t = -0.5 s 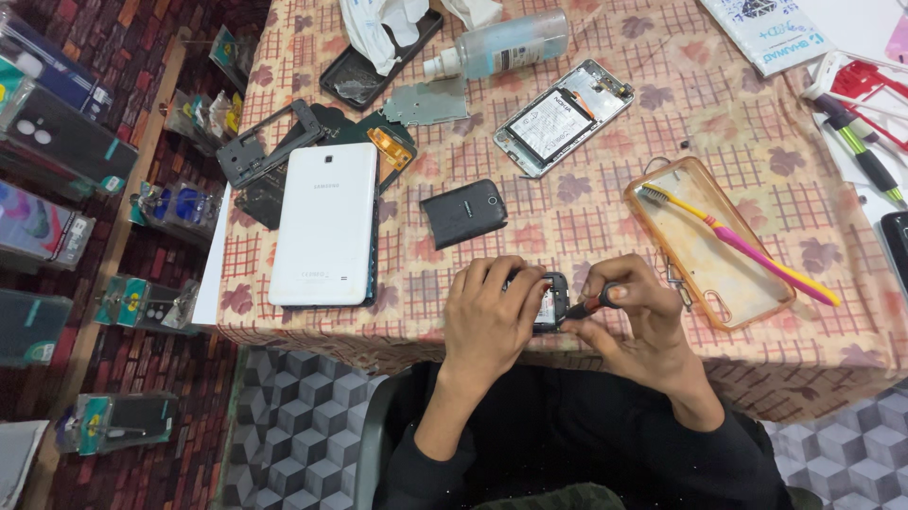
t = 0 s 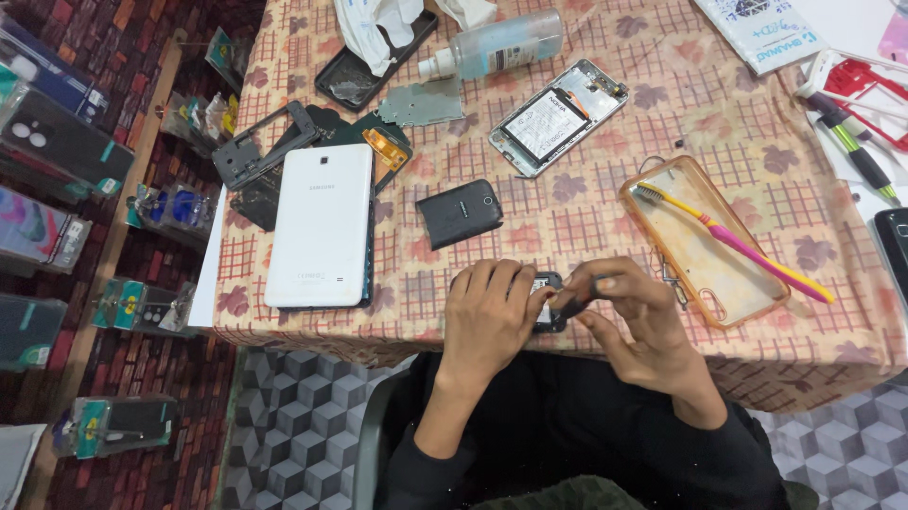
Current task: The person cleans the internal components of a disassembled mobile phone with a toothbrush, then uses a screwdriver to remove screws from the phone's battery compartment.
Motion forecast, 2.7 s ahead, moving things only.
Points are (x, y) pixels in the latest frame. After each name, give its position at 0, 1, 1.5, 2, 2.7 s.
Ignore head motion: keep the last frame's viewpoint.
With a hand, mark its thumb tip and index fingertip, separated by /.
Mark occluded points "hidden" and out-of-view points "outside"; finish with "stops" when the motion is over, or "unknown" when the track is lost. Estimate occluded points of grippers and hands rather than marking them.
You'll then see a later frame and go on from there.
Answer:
small black and orange screwdriver: (583, 299) (596, 301) (581, 312) (585, 307) (605, 305)
left hand: (550, 289)/(531, 271) (543, 282)/(520, 272) (540, 278)/(519, 276) (531, 299)/(524, 286) (534, 323)/(535, 313)
right hand: (575, 323)/(604, 288) (587, 322)/(635, 284) (573, 331)/(604, 303) (580, 330)/(607, 289) (598, 319)/(638, 281)

